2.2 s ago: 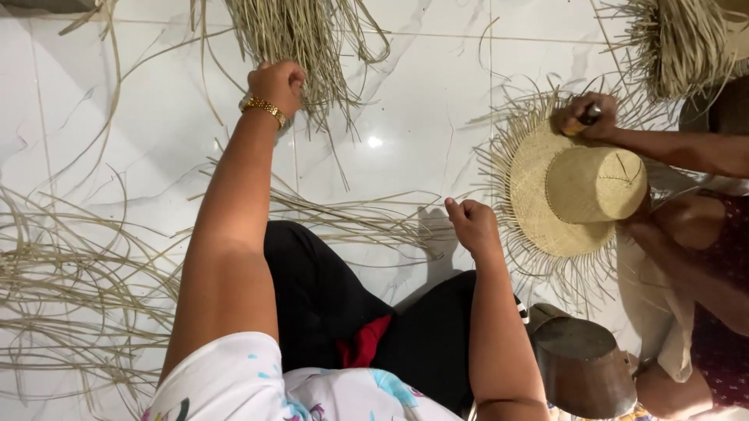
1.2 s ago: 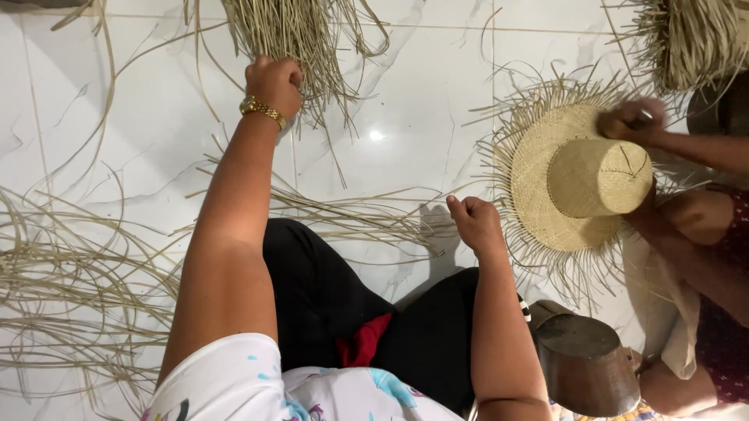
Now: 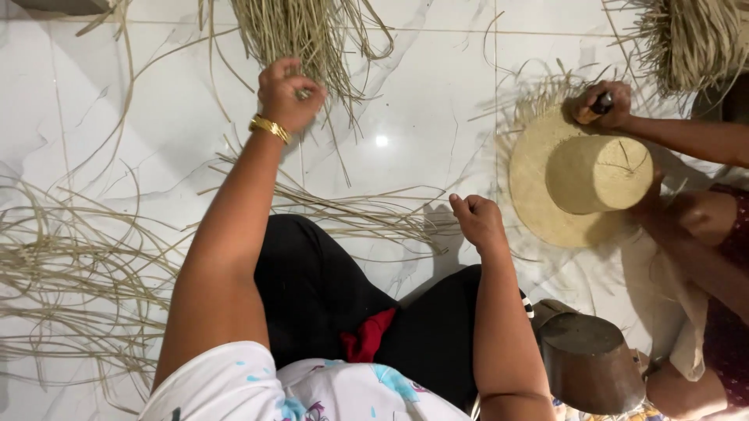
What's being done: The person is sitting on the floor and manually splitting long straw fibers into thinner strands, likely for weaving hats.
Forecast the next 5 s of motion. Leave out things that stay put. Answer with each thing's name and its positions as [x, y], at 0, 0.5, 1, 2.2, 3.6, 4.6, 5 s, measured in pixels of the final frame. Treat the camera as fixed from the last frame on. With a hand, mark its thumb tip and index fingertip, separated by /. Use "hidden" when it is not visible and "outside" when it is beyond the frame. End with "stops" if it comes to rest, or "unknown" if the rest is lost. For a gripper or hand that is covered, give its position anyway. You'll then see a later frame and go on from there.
long thin straw fiber: [300, 64] [400, 256] [435, 370] [372, 289] [351, 239] [400, 240] [364, 250]
left hand: [326, 97]/[317, 101] [409, 287]/[401, 282] [417, 365]/[419, 344] [400, 309]/[377, 309] [374, 234]/[378, 229] [411, 245]/[410, 235] [302, 178]/[296, 177]
right hand: [454, 198]/[463, 224] [414, 243]/[407, 265] [408, 314]/[403, 316] [430, 272]/[428, 268] [411, 277]/[409, 282] [408, 261]/[407, 254] [435, 315]/[430, 321]

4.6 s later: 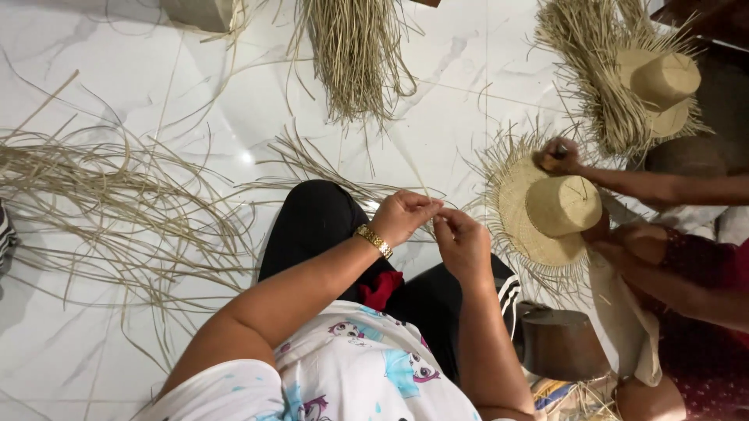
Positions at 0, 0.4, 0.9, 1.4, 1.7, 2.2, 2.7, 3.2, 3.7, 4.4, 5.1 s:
long thin straw fiber: [431, 203] [400, 205] [360, 191] [351, 183] hidden hidden hidden hidden hidden hidden hidden
long thin straw fiber: hidden hidden hidden hidden hidden hidden hidden [348, 74] [353, 97] [409, 197] [446, 212]
left hand: [440, 208]/[438, 205] [355, 140]/[350, 139] [256, 113]/[253, 106] [237, 117]/[240, 108] [233, 124]/[201, 126] [331, 108]/[330, 103] [354, 106]/[346, 113] [355, 105]/[346, 114] [366, 127]/[361, 134] [427, 233]/[435, 223] [405, 180]/[406, 176]
right hand: [436, 220]/[435, 215] [457, 268]/[452, 272] [481, 278]/[478, 277] [480, 243]/[475, 242] [448, 222]/[452, 214] [457, 227]/[451, 220] [445, 223]/[449, 226] [442, 219]/[445, 226] [443, 215]/[445, 223] [426, 240]/[430, 243] [520, 290]/[516, 288]

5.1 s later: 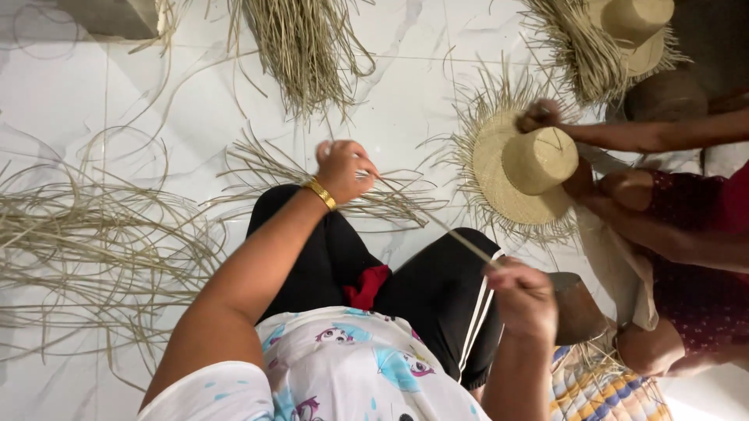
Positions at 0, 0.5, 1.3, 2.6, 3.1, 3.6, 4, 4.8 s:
long thin straw fiber: [415, 208] [422, 204] [406, 167] [322, 170] [332, 174] [328, 173] hidden hidden
left hand: [371, 180]/[371, 176] [373, 201]/[371, 205] [282, 141]/[281, 135] [264, 120]/[263, 121] [214, 106]/[207, 108] [189, 130]/[183, 131] [181, 163]/[154, 172] [274, 98]/[275, 94]
right hand: [499, 279]/[495, 277] [516, 215]/[515, 206] [543, 208]/[535, 207] [429, 252]/[427, 256] [457, 248]/[455, 249] [451, 205]/[450, 207] [412, 206]/[414, 196] [422, 179]/[429, 193]

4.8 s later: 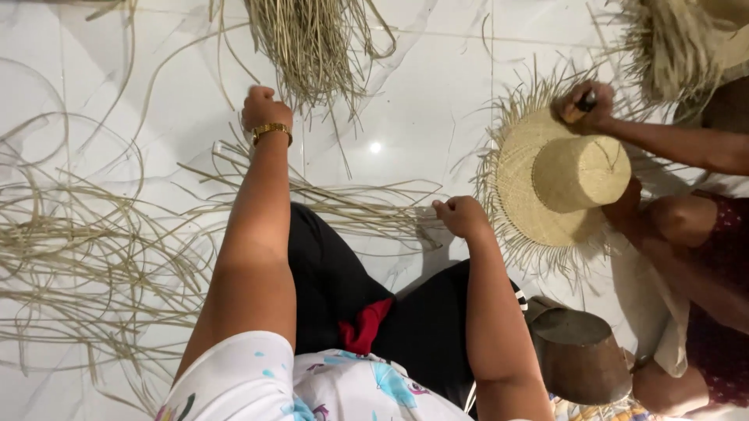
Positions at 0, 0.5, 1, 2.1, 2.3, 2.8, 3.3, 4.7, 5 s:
long thin straw fiber: hidden [281, 74] [291, 88] [406, 254] [422, 256] [449, 258] [422, 262] [448, 249] [430, 243]
left hand: [276, 102]/[277, 97] [294, 100]/[290, 102] [307, 119]/[302, 122] [408, 259]/[409, 258] [390, 217]/[392, 215] [331, 192]/[334, 194] [408, 251]/[408, 251] [432, 239]/[436, 231] [424, 238]/[429, 236]
right hand: [438, 206]/[444, 220] [434, 201]/[439, 218] [437, 201]/[438, 214] [427, 299]/[428, 305] [466, 327]/[459, 331] [733, 399]/[741, 384] [439, 276]/[438, 275] [461, 265]/[461, 259] [444, 275]/[439, 270]

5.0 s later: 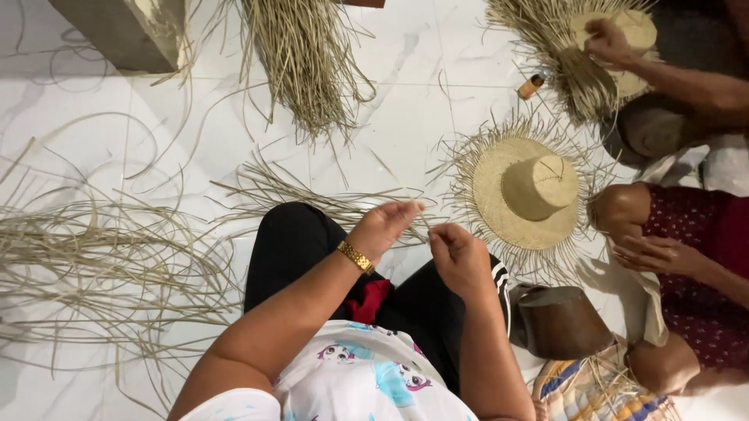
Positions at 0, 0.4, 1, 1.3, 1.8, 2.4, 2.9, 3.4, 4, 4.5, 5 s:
long thin straw fiber: [419, 216] [384, 236] [330, 216] [336, 215] [352, 205] [319, 197] hidden hidden hidden hidden hidden
long thin straw fiber: hidden hidden hidden hidden hidden hidden hidden hidden [244, 87] [369, 202] [390, 217]
left hand: [413, 212]/[419, 212] [358, 191]/[366, 196] [223, 152]/[220, 150] [227, 152]/[220, 151] [211, 151]/[203, 152] [171, 166]/[168, 165] [228, 126]/[226, 127] [246, 125]/[240, 129] [256, 125]/[250, 125] [379, 216]/[371, 213] [385, 224]/[385, 225]
right hand: [433, 242]/[429, 239] [417, 282]/[419, 287] [466, 292]/[462, 290] [468, 274]/[464, 275] [492, 260]/[489, 262] [436, 215]/[438, 200] [431, 213]/[429, 204] [423, 203]/[426, 206] [418, 198]/[420, 204] [383, 198]/[376, 206] [396, 230]/[396, 230]

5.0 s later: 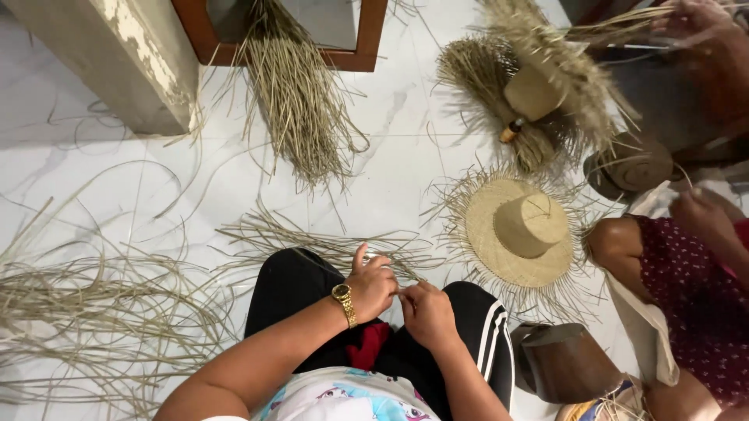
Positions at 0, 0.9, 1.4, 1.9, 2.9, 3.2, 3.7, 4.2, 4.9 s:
long thin straw fiber: [396, 284] [442, 244] [404, 266] [416, 223] [375, 266] [335, 250] [333, 249] [337, 247] [315, 240]
left hand: [391, 291]/[392, 292] [337, 230]/[340, 233] [390, 258]/[393, 257] [304, 205]/[304, 202] [338, 215]/[328, 215] [266, 200]/[239, 202] [242, 193]/[241, 184] [233, 197]/[236, 191] [269, 212]/[268, 208]
right hand: [403, 298]/[403, 298] [588, 285]/[587, 256] [415, 272]/[413, 278] [570, 262]/[565, 262] [415, 315]/[414, 320] [439, 327]/[432, 323] [464, 325]/[459, 326] [473, 308]/[471, 306] [344, 271]/[352, 231]

